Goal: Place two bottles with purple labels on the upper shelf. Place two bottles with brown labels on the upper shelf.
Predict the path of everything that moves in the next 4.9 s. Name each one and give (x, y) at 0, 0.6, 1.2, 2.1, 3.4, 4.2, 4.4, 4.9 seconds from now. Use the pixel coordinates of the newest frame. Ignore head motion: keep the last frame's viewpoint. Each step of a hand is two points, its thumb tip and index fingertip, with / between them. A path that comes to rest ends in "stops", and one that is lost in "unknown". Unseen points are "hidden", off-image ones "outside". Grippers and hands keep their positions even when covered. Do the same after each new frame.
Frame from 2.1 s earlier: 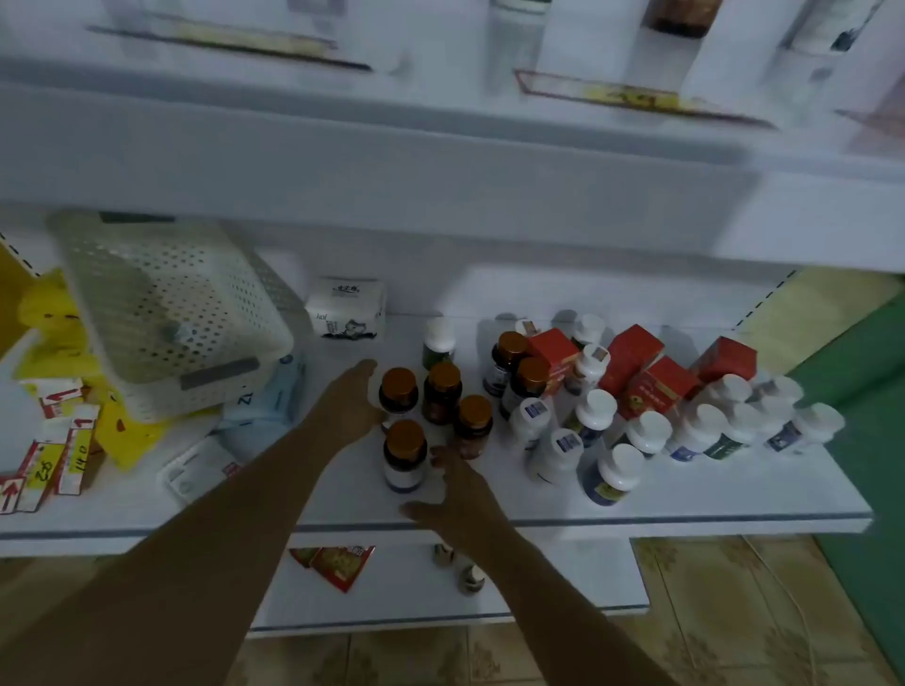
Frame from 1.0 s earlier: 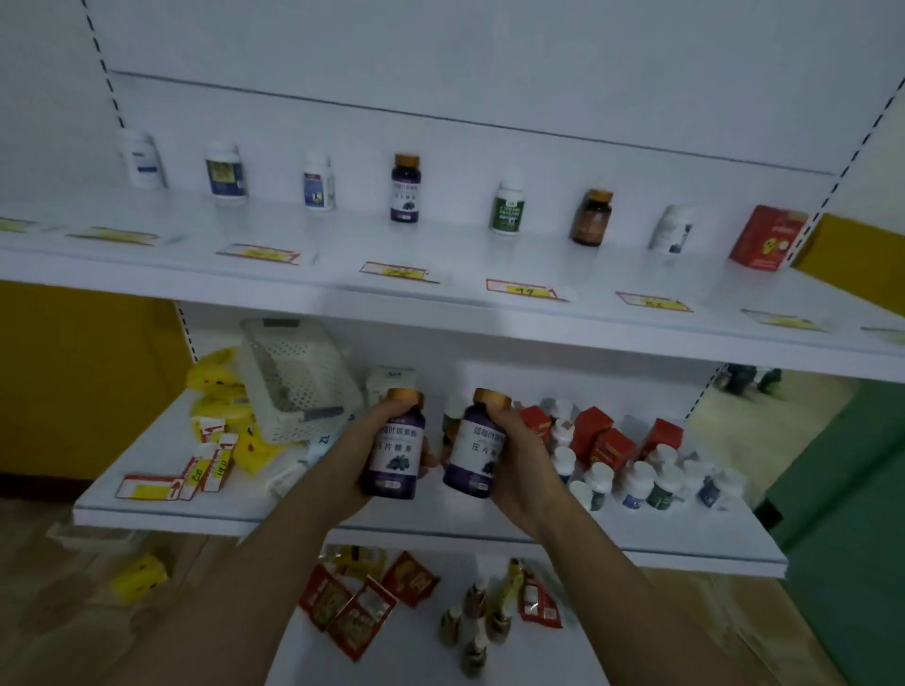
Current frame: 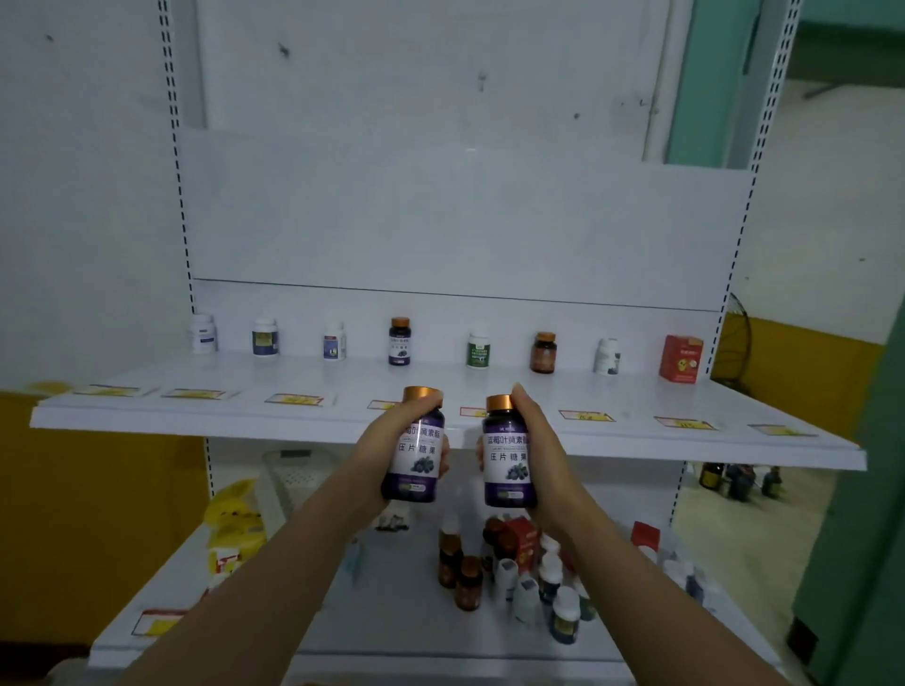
purple-label bottle with orange cap: (416, 446) (394, 343) stops
purple-label bottle with orange cap: (508, 451) (438, 342) (428, 347) (419, 342) stops
left hand: (445, 401)/(443, 419) (410, 328)/(406, 320) (403, 340)/(391, 332) (405, 360)/(393, 347) (393, 362)/(363, 360) (422, 556)/(407, 532) (429, 584)/(407, 554) (434, 582)/(418, 558)
right hand: (505, 391)/(481, 426) (426, 309)/(428, 312) (417, 330)/(427, 329) (408, 328)/(427, 324) (420, 362)/(435, 355) (499, 556)/(509, 544) (511, 583)/(512, 563) (478, 600)/(485, 578)

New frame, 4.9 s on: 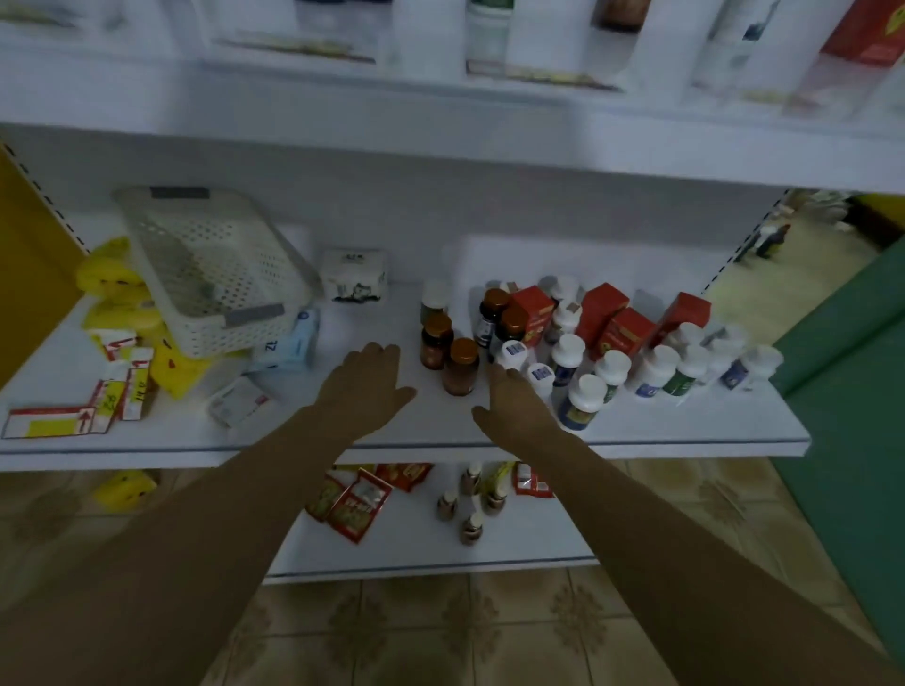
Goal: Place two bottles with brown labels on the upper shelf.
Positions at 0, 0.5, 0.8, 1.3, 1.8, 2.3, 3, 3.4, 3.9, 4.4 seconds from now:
brown-label bottle with orange cap: (436, 341) (437, 338) (429, 341) (395, 336) (193, 32) hidden outside outside outside outside
brown-label bottle with orange cap: (461, 366) (461, 364) (459, 366) (470, 339) (511, 32) hidden outside outside outside outside
left hand: (416, 384)/(392, 350) (445, 352)/(439, 346) (450, 335)/(440, 328) (434, 295)/(426, 295) unknown
right hand: (479, 403)/(489, 373) (446, 365)/(470, 341) (442, 358)/(459, 346) (466, 276)/(444, 295) unknown

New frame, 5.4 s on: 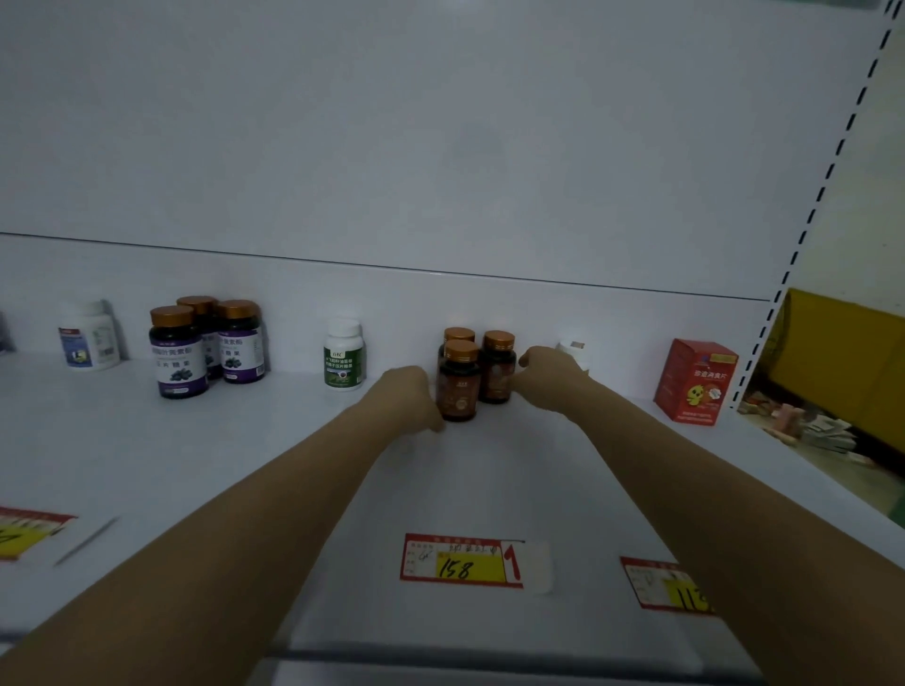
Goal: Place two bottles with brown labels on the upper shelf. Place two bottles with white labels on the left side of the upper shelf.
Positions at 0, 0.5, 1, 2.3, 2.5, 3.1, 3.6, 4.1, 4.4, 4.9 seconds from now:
left hand: (447, 422)/(421, 392) (398, 460)/(357, 448) outside outside outside outside outside outside outside outside
right hand: (514, 371)/(523, 366) (477, 458)/(492, 437) outside outside outside outside outside outside outside outside

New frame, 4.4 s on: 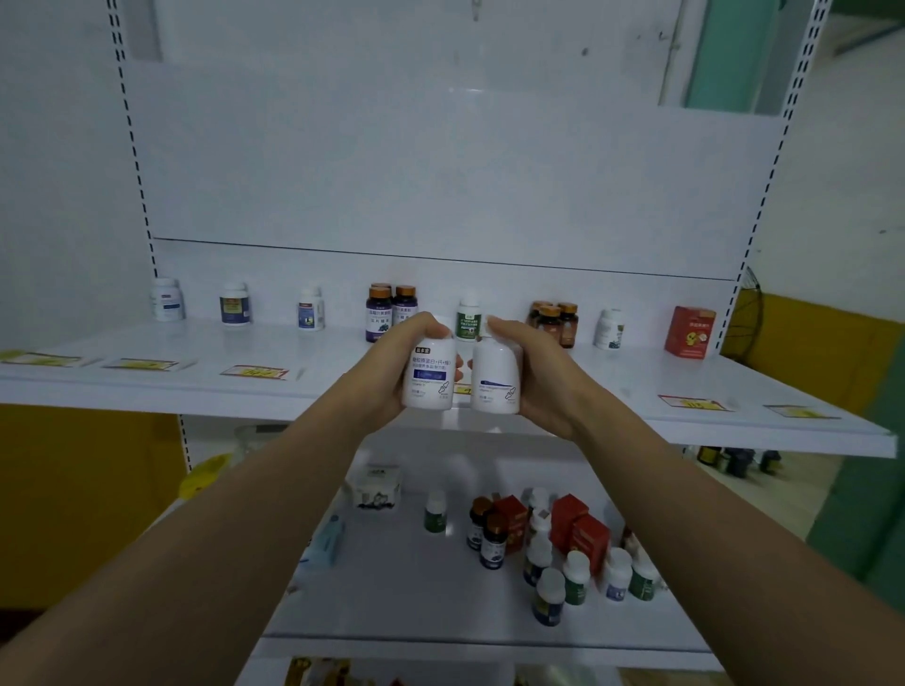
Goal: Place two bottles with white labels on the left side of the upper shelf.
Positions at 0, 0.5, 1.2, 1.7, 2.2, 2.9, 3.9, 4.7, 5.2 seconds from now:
white-label bottle with barcode cap: (428, 366) (344, 356) outside (5, 273) (97, 284) (141, 302) (151, 304) (146, 297) (146, 297)
white-label bottle with barcode cap: (496, 368) (408, 351) (37, 299) (64, 261) (152, 282) (192, 304) stops
left hand: (446, 334)/(456, 340) (362, 322)/(372, 326) outside (5, 242)/(17, 242) (112, 275)/(102, 269) (145, 319)/(150, 300) (141, 325)/(147, 310) (103, 306)/(102, 303) (192, 383)/(224, 360)
right hand: (485, 323)/(467, 333) (385, 294)/(376, 321) outside (20, 217)/(26, 239) (120, 253)/(141, 264) (165, 287)/(188, 286) (164, 290)/(196, 277) (142, 302)/(171, 294) (237, 397)/(288, 375)

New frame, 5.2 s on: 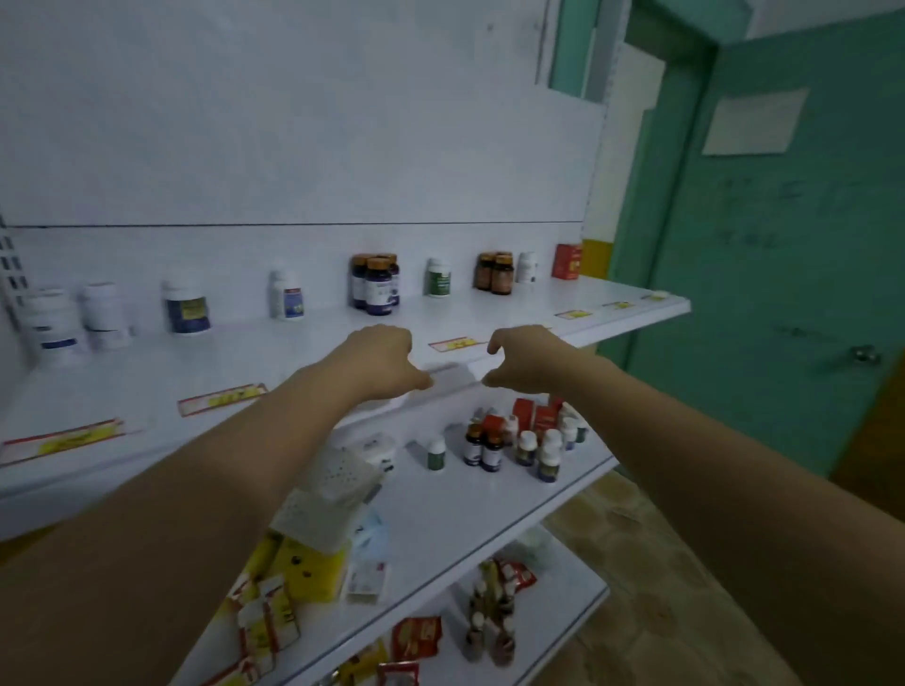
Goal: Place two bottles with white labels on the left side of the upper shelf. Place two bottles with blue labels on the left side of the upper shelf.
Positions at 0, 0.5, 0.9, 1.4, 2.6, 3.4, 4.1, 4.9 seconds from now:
white bottle with blue and gold label: (526, 448) (526, 448) (526, 448) (526, 448) (550, 418) (618, 324) (605, 298) (421, 325)
white bottle with blue and gold label: (547, 463) (547, 463) (547, 463) (547, 463) (581, 408) (644, 314) (640, 284) (471, 295)
left hand: (436, 376)/(409, 352) (658, 420)/(638, 416) (606, 423)/(594, 420) (549, 449)/(552, 448) (559, 393)/(545, 397) (634, 288)/(624, 300) (631, 254)/(601, 268) (460, 277)/(418, 284)
right hand: (482, 374)/(489, 346) (736, 415)/(730, 391) (680, 413)/(673, 394) (603, 427)/(593, 417) (572, 391)/(557, 396) (634, 284)/(628, 303) (630, 252)/(619, 272) (454, 249)/(430, 272)

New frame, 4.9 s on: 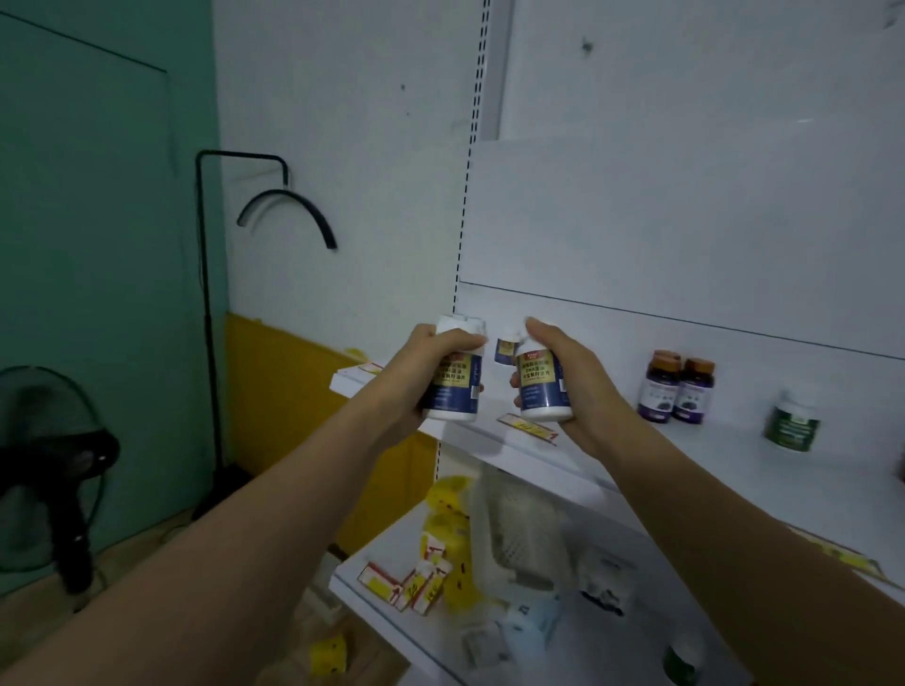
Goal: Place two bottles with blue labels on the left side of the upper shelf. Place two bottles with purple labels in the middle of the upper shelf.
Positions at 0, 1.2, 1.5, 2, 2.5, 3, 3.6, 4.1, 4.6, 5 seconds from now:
white bottle with blue and gold label: (454, 369) (491, 348) (493, 352) (500, 351) (502, 352) (498, 349) (481, 337) (481, 337) hidden hidden
white bottle with blue and gold label: (542, 376) (524, 350) (527, 358) (532, 355) stops
left hand: (483, 339)/(468, 337) (498, 337)/(494, 331) (503, 339)/(495, 334) (500, 363)/(496, 345) (501, 364)/(503, 351) (489, 364)/(487, 358) (481, 366)/(476, 355) (575, 545)/(611, 519) outside outside
right hand: (523, 321)/(514, 340) (511, 325)/(522, 331) (515, 335)/(525, 337) (521, 335)/(532, 335) (524, 336)/(537, 330) (529, 345)/(540, 347) (523, 364)/(552, 363) (633, 629)/(700, 661) outside outside

